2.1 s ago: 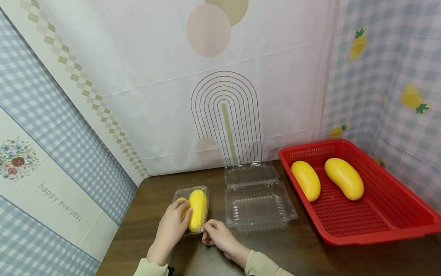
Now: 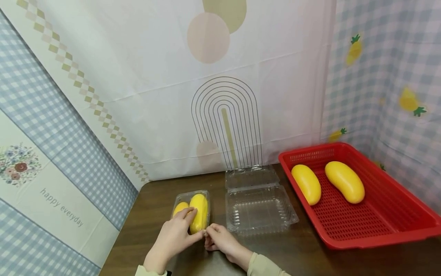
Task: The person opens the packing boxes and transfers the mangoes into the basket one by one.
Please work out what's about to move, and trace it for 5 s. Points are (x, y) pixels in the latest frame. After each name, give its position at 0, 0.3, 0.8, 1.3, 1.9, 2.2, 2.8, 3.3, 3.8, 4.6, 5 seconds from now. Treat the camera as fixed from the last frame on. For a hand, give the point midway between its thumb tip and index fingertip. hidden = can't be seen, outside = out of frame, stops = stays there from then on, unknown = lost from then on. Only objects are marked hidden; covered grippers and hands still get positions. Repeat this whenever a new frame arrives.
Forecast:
small clear plastic clamshell box: (191, 214) (191, 214) (191, 214) (191, 214) (190, 214) (190, 214) (191, 213) (192, 213) (190, 213) (180, 213) (174, 214)
left hand: (202, 220) (203, 213) (207, 203) (206, 199) (204, 199) (203, 198) (204, 195) (204, 192) (194, 188) (157, 190) (145, 202)

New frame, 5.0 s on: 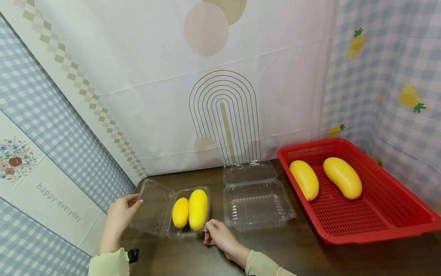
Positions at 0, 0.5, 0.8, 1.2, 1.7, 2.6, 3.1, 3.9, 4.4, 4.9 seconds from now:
small clear plastic clamshell box: (172, 210) (174, 213) (175, 213) (177, 214) (177, 214) (179, 213) (183, 210) stops
large yellow mango: (198, 209) (198, 209) (198, 209) (198, 209) (198, 209) (198, 209) (198, 209) (207, 203) stops
left hand: (143, 198) (141, 210) (146, 217) (149, 218) (154, 217) (178, 221) (183, 216) (186, 215) stops
right hand: (207, 229) (207, 229) (208, 230) (208, 230) (209, 230) (209, 227) (199, 238) (204, 209) (207, 207) (206, 205)

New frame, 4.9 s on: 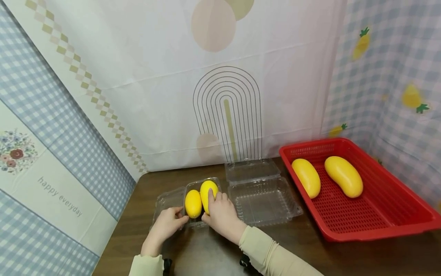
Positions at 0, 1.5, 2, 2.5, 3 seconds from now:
large yellow mango: (209, 198) (211, 192) (210, 189) (210, 183) (220, 173)
right hand: (209, 201) (208, 190) (205, 189) (206, 184) (218, 173)

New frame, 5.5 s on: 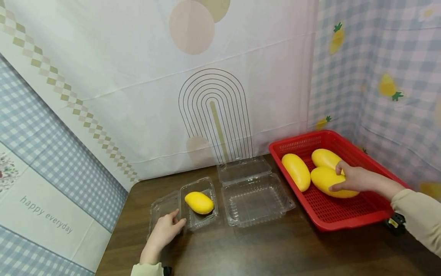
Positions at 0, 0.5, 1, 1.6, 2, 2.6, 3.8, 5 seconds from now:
large yellow mango: (334, 182) (331, 189) (329, 191) stops
right hand: (335, 181) (338, 187) (343, 196) (342, 179) (335, 171) (301, 162) (212, 176) (194, 204)

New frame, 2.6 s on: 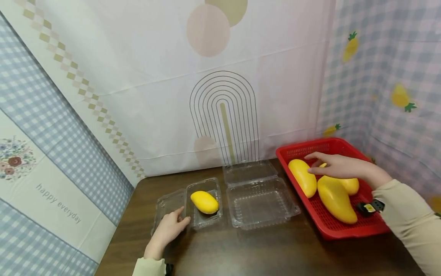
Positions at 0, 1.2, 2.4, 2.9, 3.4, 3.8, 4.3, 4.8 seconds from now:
small orange-yellow mango: (205, 202) (205, 202) (204, 205) (203, 205) (204, 205) (201, 198) (193, 191) (190, 186)
right hand: (308, 167) (219, 176) (198, 203) (198, 206) (199, 206) (196, 198) (189, 192) (187, 186)

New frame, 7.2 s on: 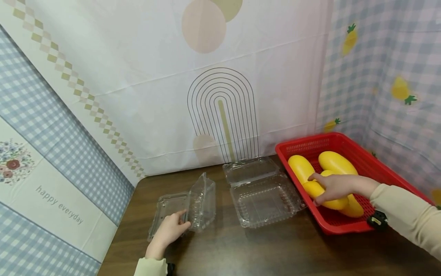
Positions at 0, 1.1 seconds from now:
small orange-yellow mango: (320, 193) (330, 210)

